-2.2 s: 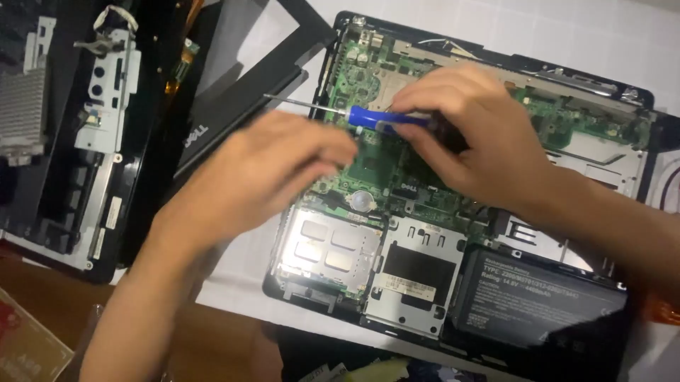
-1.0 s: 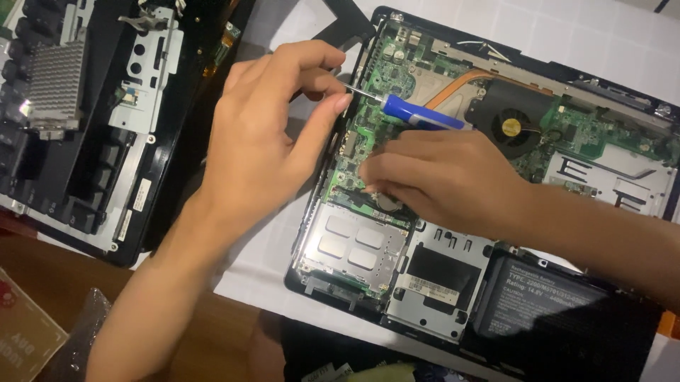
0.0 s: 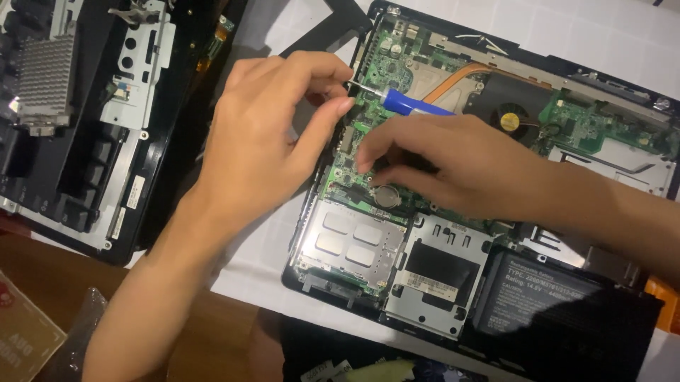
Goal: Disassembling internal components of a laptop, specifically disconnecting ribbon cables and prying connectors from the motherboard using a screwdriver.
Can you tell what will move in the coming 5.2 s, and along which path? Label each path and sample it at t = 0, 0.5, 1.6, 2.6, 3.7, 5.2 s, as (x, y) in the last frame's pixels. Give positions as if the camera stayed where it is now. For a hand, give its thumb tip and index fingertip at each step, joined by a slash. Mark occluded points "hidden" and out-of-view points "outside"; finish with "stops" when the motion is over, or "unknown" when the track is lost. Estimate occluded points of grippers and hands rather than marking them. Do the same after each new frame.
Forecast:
left hand: (344, 99)/(344, 80) (343, 98)/(343, 77) (344, 100)/(344, 76) (359, 123)/(359, 114) (372, 177)/(388, 172) (370, 179)/(391, 164)
right hand: (383, 179)/(363, 166) (375, 173)/(368, 174) (379, 172)/(364, 170) (385, 134)/(384, 128) (402, 107)/(404, 85) (405, 104)/(404, 84)

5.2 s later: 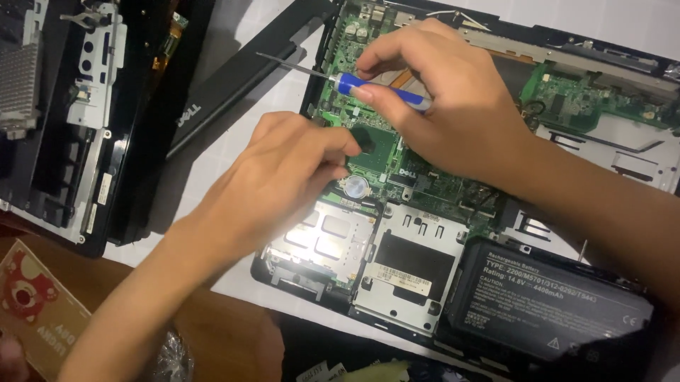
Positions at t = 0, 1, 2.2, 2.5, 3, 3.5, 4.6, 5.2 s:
blue-handled screwdriver: (346, 83) (346, 84) (346, 84) (345, 85) (347, 84) (346, 84) (347, 83) (368, 43)
left hand: (336, 169)/(349, 152) (340, 166)/(356, 149) (333, 163)/(349, 150) (331, 162)/(342, 159) (335, 168)/(337, 137) (331, 162)/(344, 155) (332, 159)/(356, 151) (349, 172)/(344, 141)
right hand: (363, 89)/(363, 69) (368, 76)/(368, 68) (366, 80)/(365, 68) (366, 80)/(365, 68) (367, 81)/(366, 68) (366, 80)/(365, 68) (357, 90)/(364, 65) (384, 47)/(378, 29)

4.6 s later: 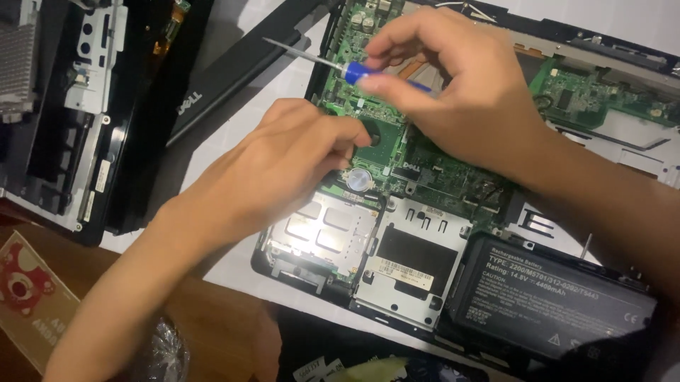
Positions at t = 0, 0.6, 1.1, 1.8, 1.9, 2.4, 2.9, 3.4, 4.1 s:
blue-handled screwdriver: (354, 72) (376, 31) (375, 36) (376, 36) (375, 36) (378, 31) (302, 164) (269, 217) (275, 207)
left hand: (336, 151)/(361, 143) (352, 165)/(348, 132) (341, 163)/(356, 134) (345, 159)/(358, 140) (338, 166)/(350, 137) (336, 137)/(335, 125) (276, 184)/(276, 169) (244, 244)/(245, 203) (245, 243)/(247, 197)
right hand: (363, 80)/(371, 55) (392, 36)/(386, 18) (392, 35)/(386, 21) (392, 36)/(386, 18) (392, 34)/(386, 19) (398, 33)/(386, 18) (375, 106)/(363, 78) (399, 50)/(374, 44) (397, 51)/(372, 46)

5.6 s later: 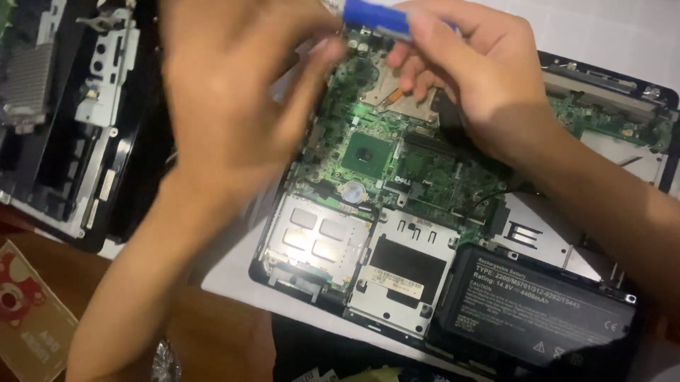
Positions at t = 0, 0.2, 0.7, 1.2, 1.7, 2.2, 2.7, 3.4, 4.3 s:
blue-handled screwdriver: (355, 12) (366, 6) (357, 2) outside stops
right hand: (412, 28)/(389, 30) (426, 11)/(402, 39) (422, 10)/(400, 43) (427, 7)/(394, 26) (427, 8)/(391, 18) (428, 5)/(401, 42) (429, 5)/(404, 43) stops

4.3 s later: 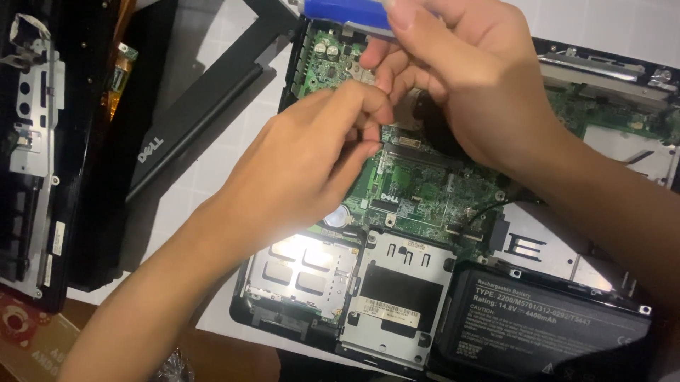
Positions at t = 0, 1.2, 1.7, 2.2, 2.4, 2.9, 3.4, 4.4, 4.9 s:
left hand: (368, 144)/(377, 129) (360, 136)/(379, 138) (366, 146)/(373, 138) (366, 133)/(373, 139) (365, 133)/(372, 142) (373, 144)/(375, 135) (360, 130)/(376, 136) (366, 140)/(373, 135) (366, 134)/(378, 136)
right hand: (393, 8)/(374, 54) (394, 13)/(378, 55) (393, 12)/(378, 53) (396, 12)/(373, 33) (396, 13)/(371, 28) (395, 12)/(376, 47) (394, 13)/(374, 41) (396, 13)/(374, 32) (396, 18)/(373, 29)

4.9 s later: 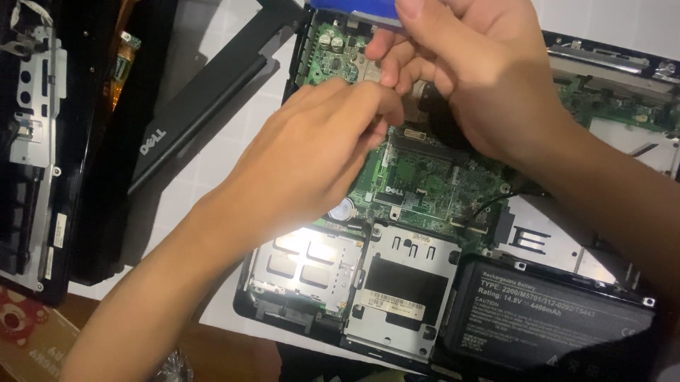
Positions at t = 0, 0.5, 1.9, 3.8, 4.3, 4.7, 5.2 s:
blue-handled screwdriver: (324, 3) (324, 3) outside hidden outside outside outside
left hand: (372, 126)/(384, 128) (378, 128)/(381, 127) (370, 128)/(354, 75) (360, 110)/(348, 101) (373, 112)/(350, 96) (352, 116)/(356, 124) (376, 142)/(349, 125)
right hand: (404, 7)/(380, 20) (405, 6)/(382, 24) outside/(364, 11) unknown

